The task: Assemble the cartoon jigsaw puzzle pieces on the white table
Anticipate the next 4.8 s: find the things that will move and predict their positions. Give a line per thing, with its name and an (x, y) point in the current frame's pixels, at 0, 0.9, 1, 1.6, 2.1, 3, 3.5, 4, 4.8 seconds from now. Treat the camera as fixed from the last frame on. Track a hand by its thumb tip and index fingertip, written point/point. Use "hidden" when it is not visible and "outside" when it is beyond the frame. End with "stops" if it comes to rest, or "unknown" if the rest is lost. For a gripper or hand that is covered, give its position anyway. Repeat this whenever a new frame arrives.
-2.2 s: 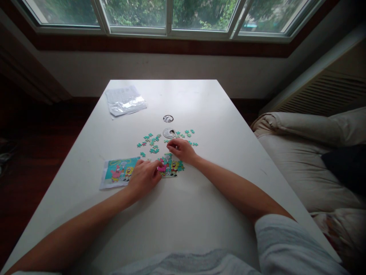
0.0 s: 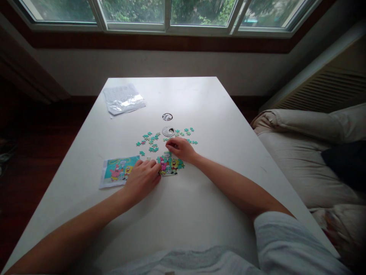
left hand: (158, 174)/(159, 173) (158, 174)/(161, 174) (158, 177)/(162, 178) (158, 179)/(160, 181) (156, 179)/(161, 181) (147, 151)/(150, 150) (146, 149)/(147, 146) stops

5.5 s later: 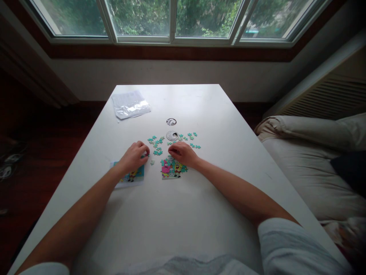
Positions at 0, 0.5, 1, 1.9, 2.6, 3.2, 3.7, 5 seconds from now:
left hand: (147, 156)/(150, 154) (146, 157)/(149, 154) (144, 155)/(141, 155) (143, 157)/(142, 156) (143, 159)/(143, 157) (145, 159)/(146, 157) (144, 167)/(146, 167) (148, 171)/(149, 171)

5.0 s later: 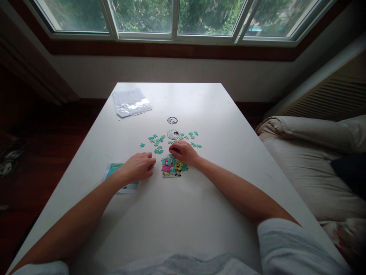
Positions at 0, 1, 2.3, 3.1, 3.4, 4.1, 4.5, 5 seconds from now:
left hand: (149, 169)/(149, 169) (154, 166)/(155, 165) (155, 169)/(155, 167) (158, 165)/(159, 163) (160, 166)/(160, 164) (160, 167)/(164, 168) stops

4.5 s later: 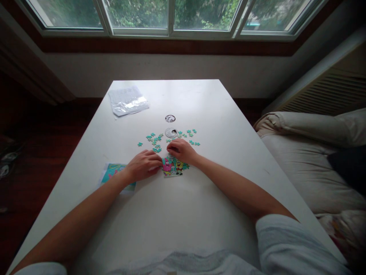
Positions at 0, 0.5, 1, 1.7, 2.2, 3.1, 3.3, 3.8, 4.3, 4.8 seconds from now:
partly assembled cartoon puzzle: (174, 166) (175, 165) (173, 163) (175, 165) (177, 165) (176, 165) (173, 164) (172, 163) (169, 162) (168, 161)
left hand: (158, 168)/(163, 167) (160, 168)/(164, 168) (162, 170)/(165, 169) (165, 176)/(167, 173) (176, 195)/(180, 189) (178, 202)/(181, 187) (176, 197)/(179, 183) (177, 193)/(179, 176) (175, 192)/(179, 181) (174, 192)/(179, 181)
right hand: (169, 150)/(168, 152) (169, 149)/(169, 151) (184, 133)/(183, 135) (179, 143)/(179, 144) (176, 147)/(176, 145) (177, 144)/(178, 143) (176, 144)/(178, 143) (176, 146)/(177, 144) (176, 146)/(174, 143) (176, 146)/(173, 143)

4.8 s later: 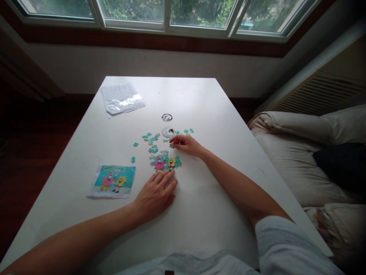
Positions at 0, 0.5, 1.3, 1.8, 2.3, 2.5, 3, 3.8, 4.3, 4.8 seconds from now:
small teal puzzle fragment: hidden hidden (177, 163) (177, 163) (177, 163) (177, 163) (177, 164) (177, 165) (171, 167) (170, 166)
left hand: (171, 194)/(176, 183) (172, 194)/(176, 183) (172, 191)/(177, 183) (171, 191)/(176, 182) (171, 191)/(176, 183) (171, 193)/(177, 184) (172, 196)/(178, 184) (172, 191)/(177, 185) (168, 171)/(167, 173) (166, 171)/(168, 171)
right hand: (173, 147)/(170, 143) (174, 145)/(171, 143) (179, 165)/(176, 161) (179, 164)/(176, 160) (179, 163)/(177, 159) (179, 163)/(177, 160) (180, 164)/(178, 165) (177, 163)/(177, 165) (173, 168)/(173, 169) (173, 170)/(172, 170)

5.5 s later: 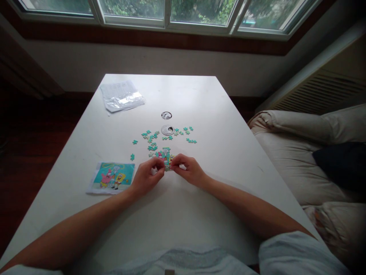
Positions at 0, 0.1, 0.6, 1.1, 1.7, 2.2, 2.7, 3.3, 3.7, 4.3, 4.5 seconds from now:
left hand: (162, 169)/(163, 169) (156, 166)/(158, 166) (147, 162)/(151, 160) (149, 164)/(150, 162) (147, 167)/(150, 165) (147, 168)/(150, 165) (148, 170)/(151, 167) (152, 168)/(154, 165) (153, 169)/(155, 166) (151, 172)/(156, 173) (150, 173)/(155, 174)

